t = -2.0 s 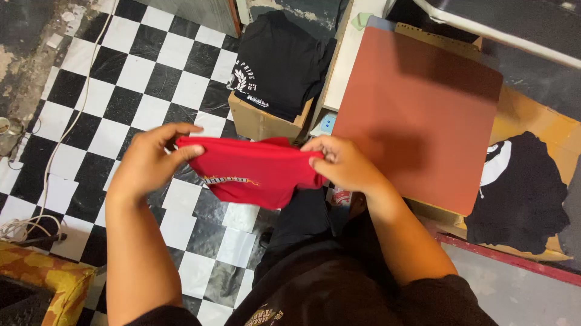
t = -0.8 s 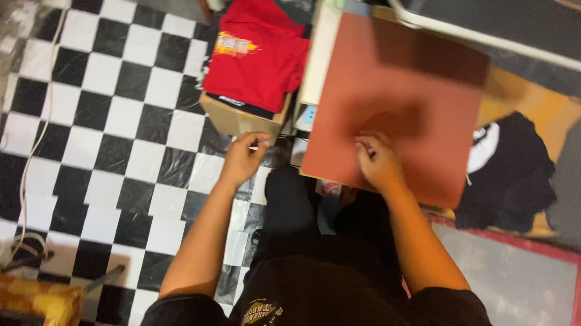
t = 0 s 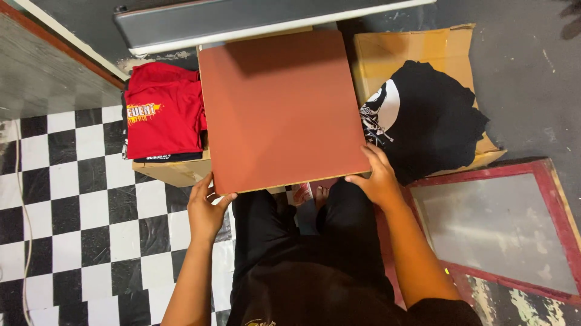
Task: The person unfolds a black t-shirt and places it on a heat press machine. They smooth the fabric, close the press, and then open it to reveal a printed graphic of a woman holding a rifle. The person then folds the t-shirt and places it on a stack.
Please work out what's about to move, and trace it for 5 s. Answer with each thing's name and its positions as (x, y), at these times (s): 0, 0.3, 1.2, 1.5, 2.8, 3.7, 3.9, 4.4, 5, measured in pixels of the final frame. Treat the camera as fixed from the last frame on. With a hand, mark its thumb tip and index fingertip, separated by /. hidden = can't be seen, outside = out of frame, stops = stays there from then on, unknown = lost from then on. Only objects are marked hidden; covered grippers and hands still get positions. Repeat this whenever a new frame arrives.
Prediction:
black t-shirt with woman and rifle print: (425, 118) (425, 118) (425, 118) (425, 118) (466, 119) (345, 207) (337, 216) (283, 182) (282, 178)
reddish-brown heat press platen: (283, 110) (281, 102) (282, 87) (280, 94) stops
left hand: (235, 194)/(212, 172) (230, 184)/(208, 165) (228, 167)/(207, 149) (272, 172)/(276, 153) (343, 185)/(345, 176) (337, 220)/(338, 212) (309, 208)/(309, 210) (196, 200)/(187, 195) (171, 143)/(169, 138)
right hand: (348, 178)/(363, 145) (347, 165)/(358, 141) (346, 151)/(356, 127) (379, 148)/(380, 142) (480, 132)/(490, 122) (363, 215)/(357, 207) (355, 233)/(359, 200) (376, 170)/(375, 172) (382, 123)/(383, 113)

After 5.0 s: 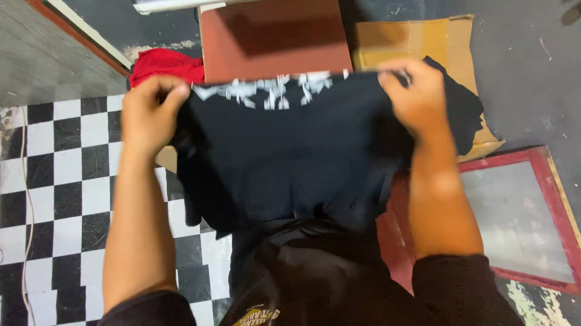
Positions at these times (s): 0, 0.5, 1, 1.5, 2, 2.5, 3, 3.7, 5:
black t-shirt with woman and rifle print: (286, 145) (283, 106) (287, 103) (297, 118) (300, 109) (301, 116) (296, 128) (283, 136) (288, 164)
left hand: (185, 89)/(182, 85) (232, 149)/(213, 135) (212, 145)/(204, 143) (198, 143)/(189, 137) (258, 136)/(254, 119) (270, 155)/(262, 132) (236, 127)/(228, 103) (242, 138)/(224, 90) (275, 139)/(276, 132)
right hand: (382, 76)/(384, 67) (341, 134)/(356, 119) (360, 119)/(366, 119) (402, 116)/(408, 116) (340, 121)/(347, 115) (311, 129)/(304, 118) (313, 184)/(311, 177) (312, 174)/(309, 166) (306, 168)/(299, 124)

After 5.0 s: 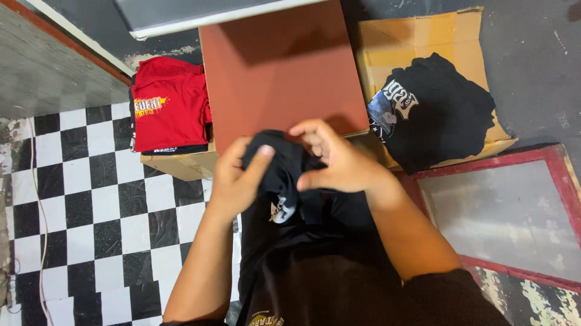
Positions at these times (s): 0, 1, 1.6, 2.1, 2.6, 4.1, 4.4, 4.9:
black t-shirt with woman and rifle print: (283, 177) (292, 160) (378, 130) (309, 154) (298, 161) (299, 166) (301, 169) (301, 163)
reddish-brown heat press platen: (284, 74) (284, 74) (284, 74) (284, 74) (284, 74) (282, 91) (276, 54) (276, 54)
left hand: (269, 151)/(270, 143) (220, 159)/(210, 146) (279, 153)/(280, 148) (211, 138)/(205, 141) (190, 151)/(185, 155) (232, 189)/(221, 191) (234, 180)/(209, 166) (224, 158)/(217, 151)
right hand: (301, 181)/(292, 136) (375, 161)/(367, 125) (496, 70)/(515, 60) (391, 125)/(405, 115) (404, 131)/(405, 120) (369, 164)/(380, 162) (368, 152)/(383, 143) (356, 132)/(364, 118)

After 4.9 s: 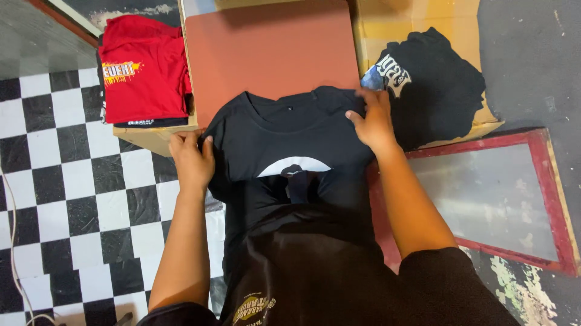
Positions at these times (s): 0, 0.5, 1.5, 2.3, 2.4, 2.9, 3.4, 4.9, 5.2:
black t-shirt with woman and rifle print: (290, 147) (292, 156) (279, 123) (281, 125) (282, 128) (285, 123) stops
left hand: (208, 138)/(200, 130) (213, 151)/(205, 146) (164, 63)/(160, 63) (190, 68)/(178, 56) (191, 67)/(182, 57) (207, 131)/(197, 128) (204, 163)/(200, 166) (272, 122)/(255, 97) (271, 118)/(254, 94)
right hand: (349, 115)/(358, 101) (368, 112)/(374, 111) (367, 60)/(371, 32) (342, 46)/(344, 36) (343, 44)/(346, 37) (359, 103)/(381, 86) (365, 136)/(373, 135) (301, 120)/(312, 94) (308, 105)/(321, 76)

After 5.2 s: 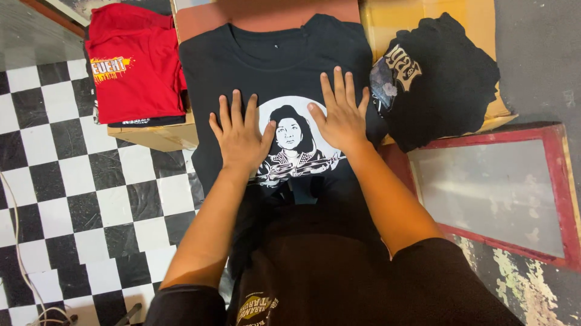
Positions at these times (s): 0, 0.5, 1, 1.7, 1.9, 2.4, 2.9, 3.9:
left hand: (272, 122)/(253, 96) (264, 108)/(246, 79) (264, 106)/(245, 77) (262, 108)/(244, 79) (263, 108)/(243, 79) (237, 151)/(218, 130) (210, 165)/(205, 163) (207, 159)/(200, 154)
right hand: (311, 107)/(325, 75) (313, 107)/(327, 76) (299, 103)/(314, 70) (311, 84)/(322, 51) (304, 107)/(311, 73) (350, 137)/(362, 108) (366, 134)/(372, 134) (348, 76)/(357, 61)

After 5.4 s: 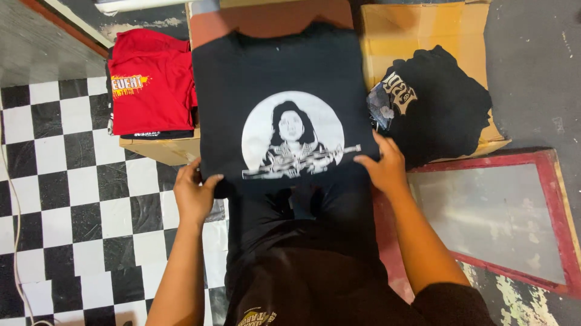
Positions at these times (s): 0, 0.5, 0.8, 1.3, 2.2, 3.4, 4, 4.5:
black t-shirt with woman and rifle print: (289, 113) (282, 78) (281, 72) (280, 73) (279, 70) (288, 117) (291, 129) (290, 118)
reddish-brown heat press platen: (272, 20) outside outside outside outside (272, 22) (270, 38) (270, 38)
left hand: (220, 177)/(201, 158) (218, 135)/(199, 117) (218, 125)/(199, 106) (212, 137)/(208, 143) (216, 122)/(184, 110) (202, 160)/(207, 164) (190, 164)/(192, 164) (119, 113)/(128, 115)
right hand: (355, 159)/(373, 130) (347, 116)/(366, 90) (346, 106)/(365, 80) (358, 112)/(368, 105) (348, 103)/(365, 90) (377, 131)/(365, 136) (389, 132)/(394, 129) (420, 84)/(422, 53)

